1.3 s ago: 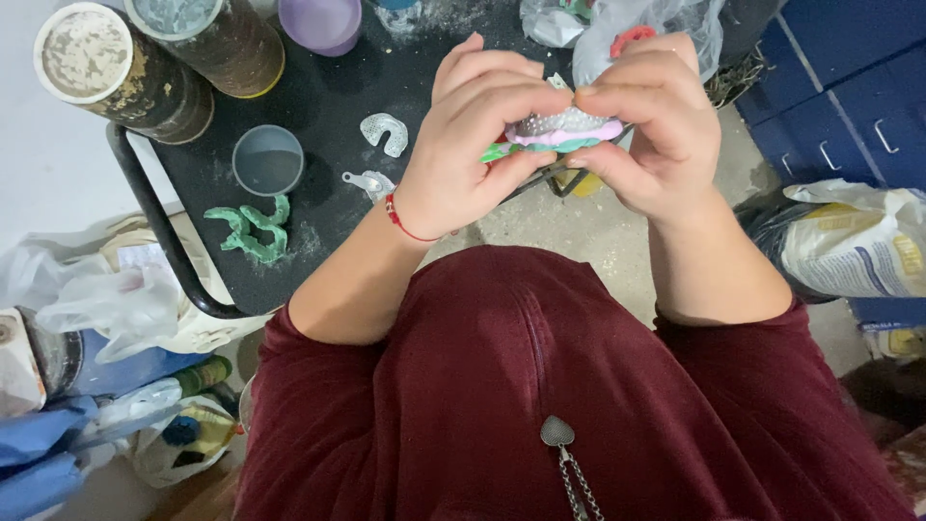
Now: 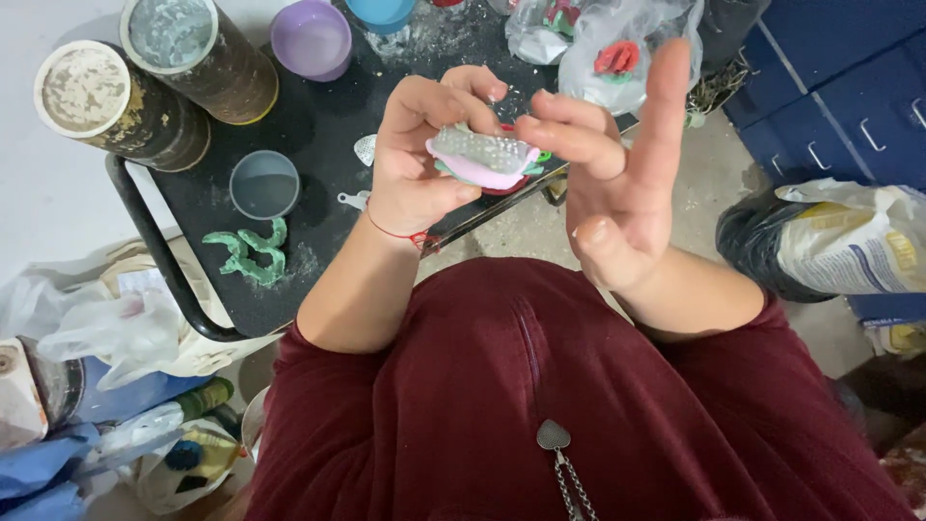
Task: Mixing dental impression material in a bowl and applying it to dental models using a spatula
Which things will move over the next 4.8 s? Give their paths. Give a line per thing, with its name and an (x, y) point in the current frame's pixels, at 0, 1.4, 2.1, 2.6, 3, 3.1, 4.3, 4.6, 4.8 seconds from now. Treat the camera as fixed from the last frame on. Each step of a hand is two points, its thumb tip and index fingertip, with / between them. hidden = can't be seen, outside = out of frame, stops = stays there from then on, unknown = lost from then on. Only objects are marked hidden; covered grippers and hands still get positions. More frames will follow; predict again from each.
metal impression tray with pink material and green dental model: (482, 155) (478, 145) (497, 128) (497, 126) (488, 109) (485, 104) (488, 113) (485, 105) (486, 112)
left hand: (475, 190)/(452, 125) (477, 182)/(451, 117) (518, 147)/(492, 104) (517, 135)/(505, 91) (491, 110)/(493, 67) (486, 107)/(490, 62) (513, 126)/(498, 84) (492, 117)/(489, 81) (503, 121)/(493, 85)
right hand: (593, 233)/(677, 69) (507, 228)/(561, 193) (506, 252)/(603, 159) (559, 223)/(659, 91) (495, 225)/(570, 130) (494, 225)/(562, 132) (543, 223)/(655, 113) (534, 226)/(616, 134) (551, 225)/(660, 128)

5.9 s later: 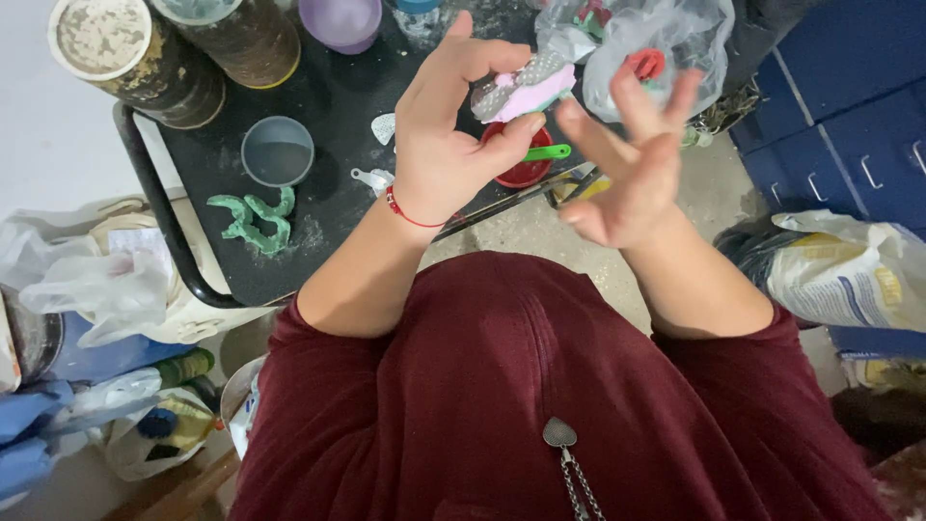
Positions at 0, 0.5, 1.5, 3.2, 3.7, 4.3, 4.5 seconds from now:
metal impression tray with pink material and green dental model: (524, 90) (525, 83) (560, 133) (443, 106) stops
green mixing spatula: (537, 153) (537, 153) (537, 153) (537, 153) (515, 158) (523, 153) (520, 151)
left hand: (533, 105)/(519, 62) (529, 98)/(513, 55) (512, 112)/(570, 73) (373, 263)/(310, 212) (339, 170)/(431, 132) (385, 149)/(468, 131) (381, 150)/(465, 130)
right hand: (569, 226)/(665, 147) (531, 229)/(632, 127) (556, 151)/(553, 105) (476, 101)/(491, 91) (580, 174)/(552, 130) (538, 171)/(518, 149) (525, 166)/(516, 155)

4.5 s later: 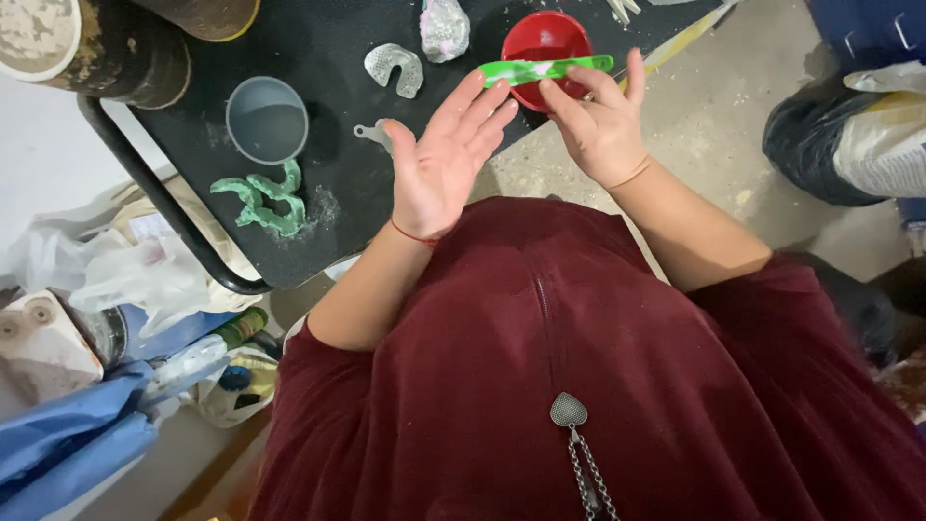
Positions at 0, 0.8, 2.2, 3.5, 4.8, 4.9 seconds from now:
green mixing spatula: (544, 69) (545, 69) (556, 88) (614, 57) (592, 62) (595, 62)
left hand: (383, 126)/(479, 76) (395, 129)/(475, 73) (417, 158)/(478, 53) (421, 186)/(489, 67) (591, 103)/(645, 84) (596, 82)/(643, 74)
right hand: (554, 94)/(543, 85) (579, 103)/(548, 92) (604, 109)/(611, 103) (639, 92)/(653, 93) (627, 113)/(626, 121) (632, 114)/(632, 117)

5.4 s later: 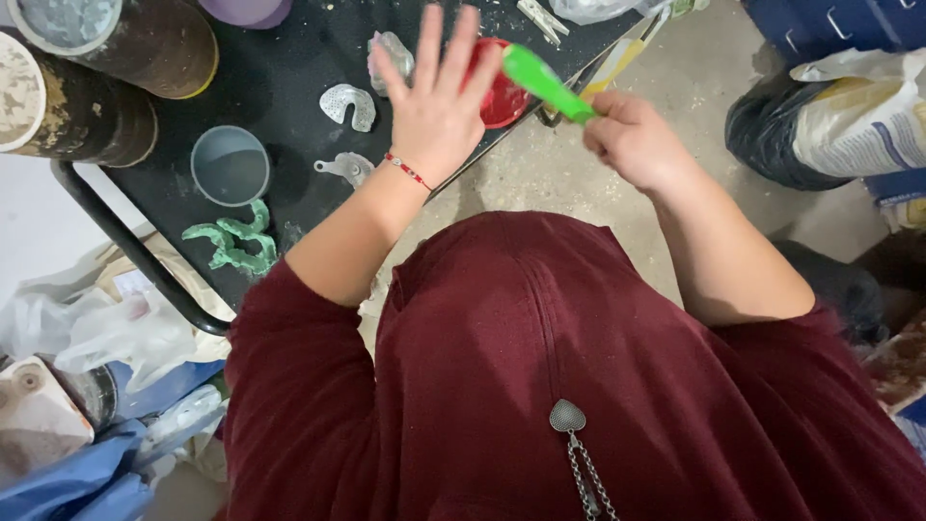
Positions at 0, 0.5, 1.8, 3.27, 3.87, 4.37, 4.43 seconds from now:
green mixing spatula: (556, 88) (561, 82) (564, 118) (514, 121) (506, 61) (556, 36) (554, 36)
left hand: (469, 96)/(494, 39) (467, 125)/(478, 125) (525, 99)/(501, 17) (350, 110)/(464, 45) (407, 184)/(491, 76) (430, 108)/(397, 53) (423, 110)/(403, 64)
right hand: (596, 127)/(574, 122) (590, 129)/(575, 122) (589, 120)/(590, 149) (555, 130)/(542, 110) (523, 90)/(512, 114) (568, 62)/(562, 85) (566, 66)/(563, 83)

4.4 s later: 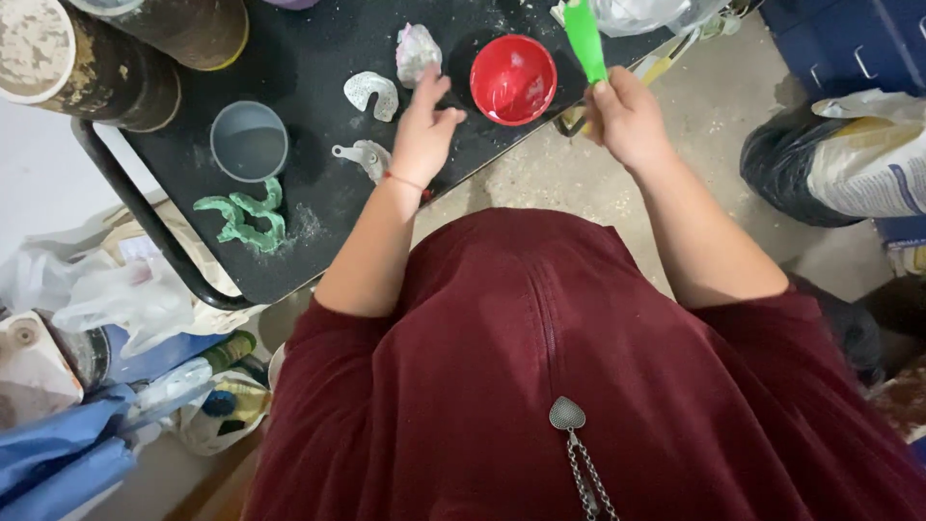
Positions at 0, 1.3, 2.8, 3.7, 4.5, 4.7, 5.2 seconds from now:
green mixing spatula: (589, 51) (563, 57) (525, 46) hidden (586, 63) (613, 15) (564, 122)
red mixing bowl: (512, 80) (529, 104) (533, 50) (534, 41) (553, 62) (576, 79) (627, 47)
left hand: (450, 110)/(435, 64) (527, 85)/(541, 39) (498, 33)/outside (529, 38)/outside (511, 10)/outside (573, 49)/(576, 15) (554, 51)/outside
right hand: (598, 81)/(593, 99) (618, 67)/(583, 34) (584, 113)/(553, 57) unknown

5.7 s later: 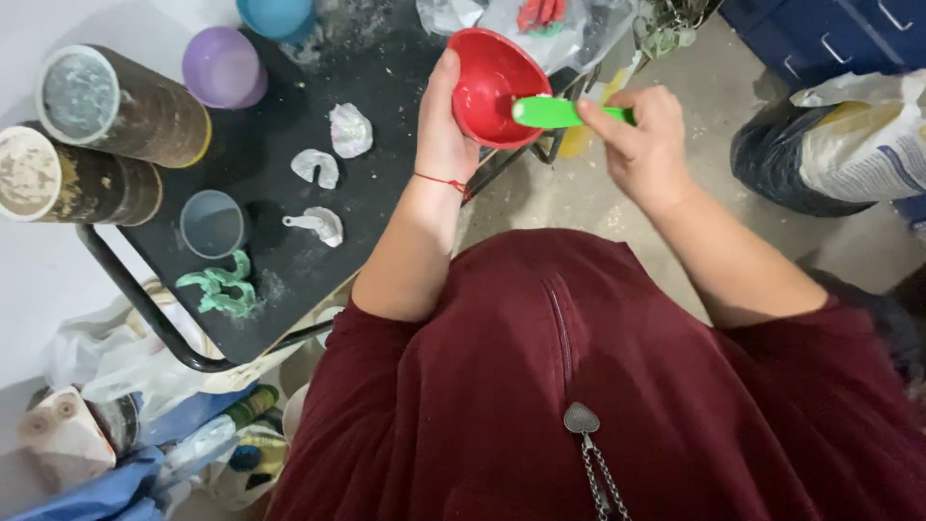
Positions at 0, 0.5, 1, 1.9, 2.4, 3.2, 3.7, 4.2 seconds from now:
green mixing spatula: (570, 113) (577, 85) (607, 45) (594, 120) outside (510, 108) (449, 66) (435, 106)
red mixing bowl: (499, 88) (540, 67) (564, 27) (611, 2) (489, 121) (445, 141) (394, 121) (387, 125)
left hand: (449, 61)/(473, 46) (544, 52)/(523, 14) (525, 13)/outside (577, 33)/outside (442, 127)/(460, 99) (412, 152)/(409, 127) (407, 157)/(385, 131) (347, 165)/(352, 154)
right hand: (612, 97)/(577, 104) (612, 97)/(596, 69) (631, 80)/(627, 101) (622, 132)/(592, 142) (706, 15)/outside (517, 127)/(505, 137) (447, 82)/(443, 99) (463, 125)/(440, 94)

